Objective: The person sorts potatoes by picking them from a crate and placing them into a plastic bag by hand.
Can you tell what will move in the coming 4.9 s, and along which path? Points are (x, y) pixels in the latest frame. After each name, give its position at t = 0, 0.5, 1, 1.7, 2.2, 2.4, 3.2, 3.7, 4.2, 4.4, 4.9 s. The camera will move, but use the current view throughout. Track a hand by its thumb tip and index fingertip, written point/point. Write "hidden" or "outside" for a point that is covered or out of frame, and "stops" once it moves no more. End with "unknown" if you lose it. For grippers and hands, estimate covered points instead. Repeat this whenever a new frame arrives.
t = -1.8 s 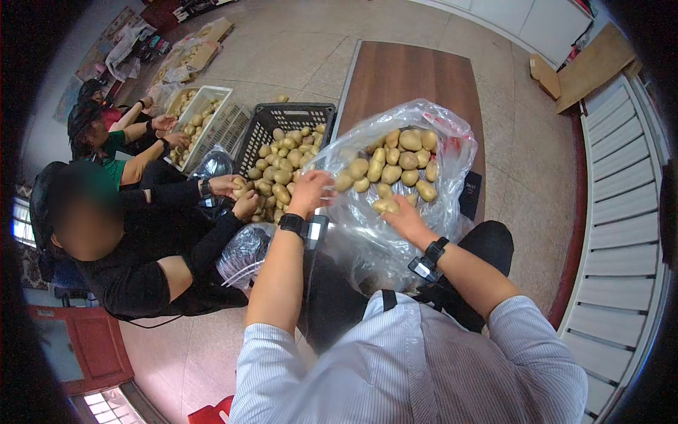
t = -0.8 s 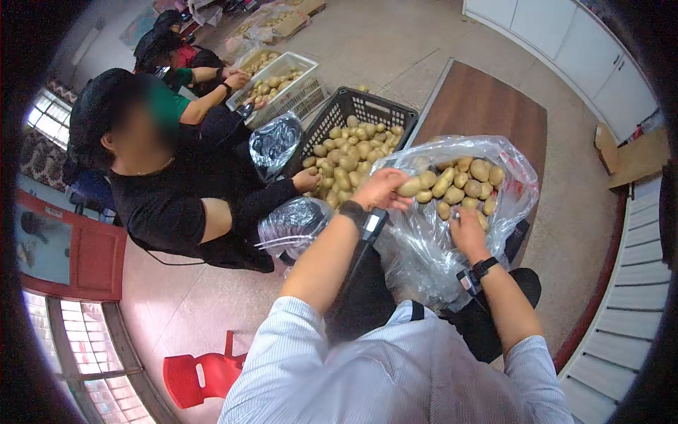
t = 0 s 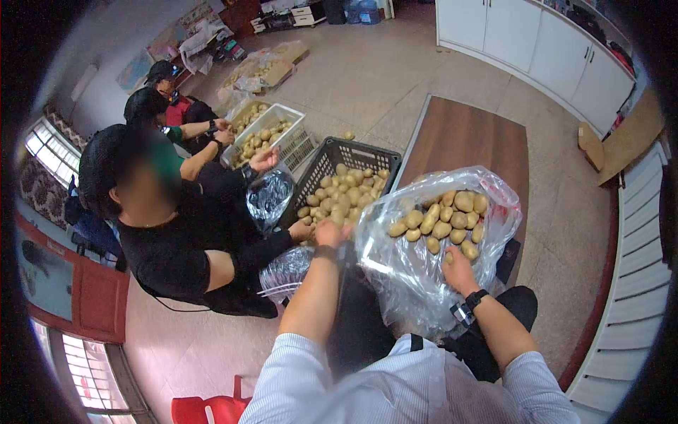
small yellow potato: (448, 257) (424, 248) (402, 234) (337, 221) hidden hidden hidden hidden hidden hidden hidden
oval yellow potato: (469, 250) (469, 250) (469, 250) (453, 253) (441, 254) (436, 255) (387, 223) hidden hidden hidden hidden
left hand: (345, 228)/(332, 227) (378, 215)/(378, 216) (400, 223)/(402, 227) (344, 227)/(336, 220) (346, 230)/(337, 230) (354, 217)/(352, 219) (387, 219)/(388, 219) (344, 218)/(337, 221) (343, 225)/(330, 228) (340, 226)/(329, 230) (355, 221)/(347, 220)
right hand: (446, 264)/(447, 252) (421, 254)/(423, 242) (427, 246)/(426, 238) (459, 261)/(459, 251) (446, 256)/(449, 250) (440, 253)/(441, 247) (421, 238)/(424, 227) (438, 247)/(439, 233) (436, 254)/(441, 235) (439, 254)/(440, 242) (436, 264)/(432, 255)

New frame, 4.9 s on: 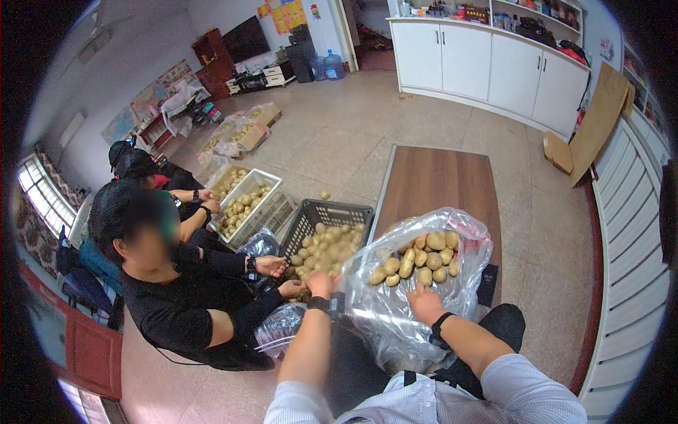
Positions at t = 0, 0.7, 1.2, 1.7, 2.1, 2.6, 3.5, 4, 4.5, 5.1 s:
small yellow potato: (397, 285) (376, 286) (348, 268) hidden hidden hidden hidden hidden hidden hidden
oval tan potato: (424, 276) (424, 276) (423, 276) (423, 276) (426, 279) (416, 278) (397, 276) (373, 284) (331, 273) hidden
left hand: (337, 275)/(330, 275) (381, 294)/(381, 277) (355, 276)/(349, 261) (330, 279)/(323, 276) (329, 280)/(320, 282) (347, 268)/(341, 267) (362, 270)/(364, 273) (376, 276)/(376, 280) (324, 269)/(330, 269) (332, 285)/(321, 282)
right hand: (417, 303)/(412, 295) (379, 281)/(381, 279) (415, 284)/(417, 272) (425, 289)/(423, 281) (426, 293)/(425, 285) (425, 301)/(426, 288) (398, 280)/(405, 275) (393, 286)/(393, 283) (435, 288)/(437, 275) (440, 292)/(438, 285)

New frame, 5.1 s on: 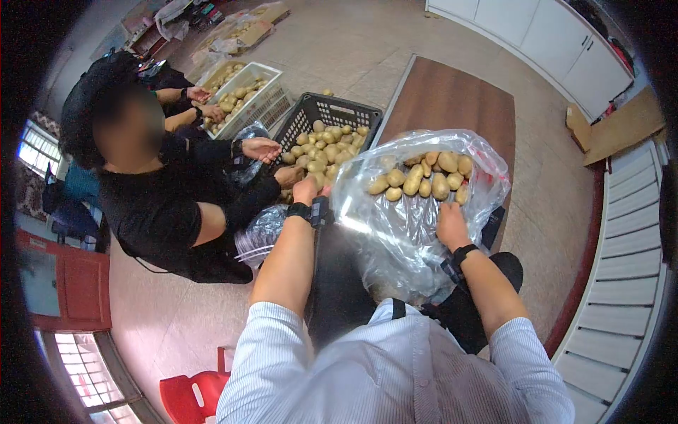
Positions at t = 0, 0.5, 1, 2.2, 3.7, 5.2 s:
round yellow potato: hidden (433, 215) (396, 206) (325, 175) hidden hidden
round tan potato: (440, 187) (440, 187) (440, 187) (439, 185) (428, 221) (378, 197)
left hand: (327, 189)/(314, 184) (316, 187)/(311, 189) (364, 178)/(365, 181) (318, 167)/(324, 168) (321, 190)/(309, 183) (379, 187)/(380, 191)
right hand: (445, 218)/(444, 209) (428, 222)/(430, 210) (400, 207)/(398, 212) (444, 197)/(444, 184) (434, 235)/(436, 221) (392, 197)/(389, 205)

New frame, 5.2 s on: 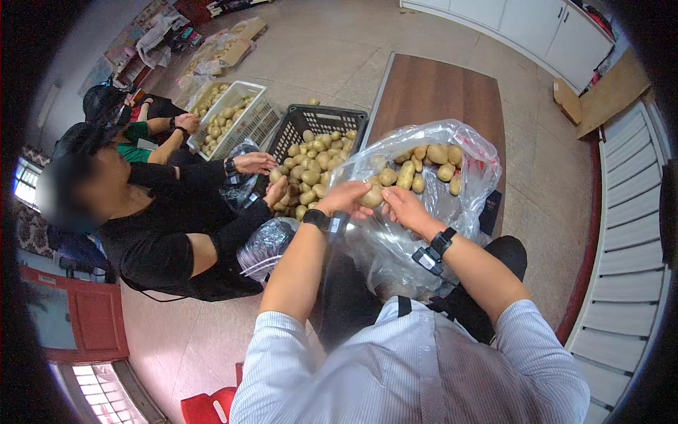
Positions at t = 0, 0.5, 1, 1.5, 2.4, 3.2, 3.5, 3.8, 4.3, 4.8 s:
round tan potato: (372, 196) (310, 178) hidden hidden hidden hidden hidden hidden hidden hidden
long yellow potato: (406, 176) (406, 176) (406, 176) (406, 176) (406, 176) (406, 176) (406, 176) (406, 176) (405, 188) (401, 202)
left hand: (369, 185)/(372, 189) (303, 175)/(309, 175) (305, 178)/(307, 179) (315, 174)/(316, 174) (345, 177)/(347, 179) (356, 173)/(355, 177) (347, 172)/(349, 177) stops
right hand: (383, 193)/(382, 202) (413, 232)/(425, 227) (413, 246)/(421, 244) (421, 226)/(429, 226) (422, 231)/(424, 233) (415, 242)/(421, 239) (417, 216)/(420, 201) (401, 207)/(400, 186) (412, 213)/(409, 195) (415, 220)/(414, 209)

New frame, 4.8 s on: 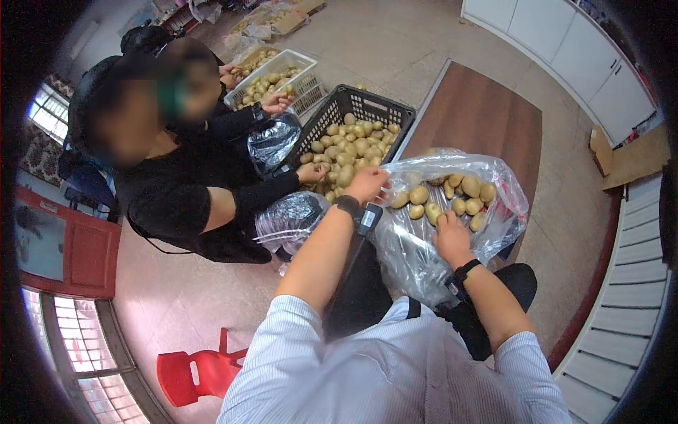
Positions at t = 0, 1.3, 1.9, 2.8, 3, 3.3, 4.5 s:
long yellow potato: (433, 213) (411, 204) (387, 169) (341, 172) hidden hidden hidden
small yellow potato: (461, 201) (461, 201) (461, 201) (461, 201) (460, 212) (454, 219) (436, 212)
left hand: (388, 174)/(388, 179) (410, 187)/(409, 193) (373, 161)/(376, 162) (345, 173)/(340, 169) (336, 173)/(333, 172) (335, 176)/(329, 174) (402, 179)/(400, 181)
right hand: (440, 232)/(441, 222) (427, 194)/(416, 202) (440, 214)/(440, 215) (460, 213)/(473, 203) (455, 221)/(465, 208) (451, 230)/(459, 216) (426, 211)/(428, 213)

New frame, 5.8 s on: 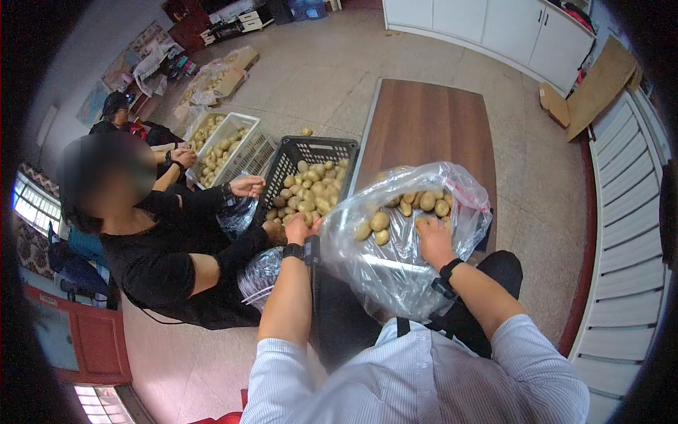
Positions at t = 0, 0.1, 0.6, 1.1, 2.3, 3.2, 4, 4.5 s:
oval yellow potato: (423, 222) (424, 220) (415, 244) (407, 246) (357, 240) (304, 218) hidden hidden
oblong blemished potato: (446, 225) (446, 225) (446, 225) (446, 225) (446, 225) hidden hidden (419, 244)
left hand: (318, 219)/(303, 222) (317, 226)/(303, 223) (313, 226)/(302, 233) (323, 211)/(326, 210) (366, 226)/(368, 231) (302, 215)/(304, 214) (312, 229)/(296, 234) (309, 225)/(299, 227)
right hand: (427, 234)/(423, 225) (426, 238)/(422, 228) (425, 251)/(423, 236) (414, 250)/(418, 237) (373, 227)/(373, 239) (436, 227)/(444, 212) (430, 248)/(425, 233) (413, 249)/(414, 240)

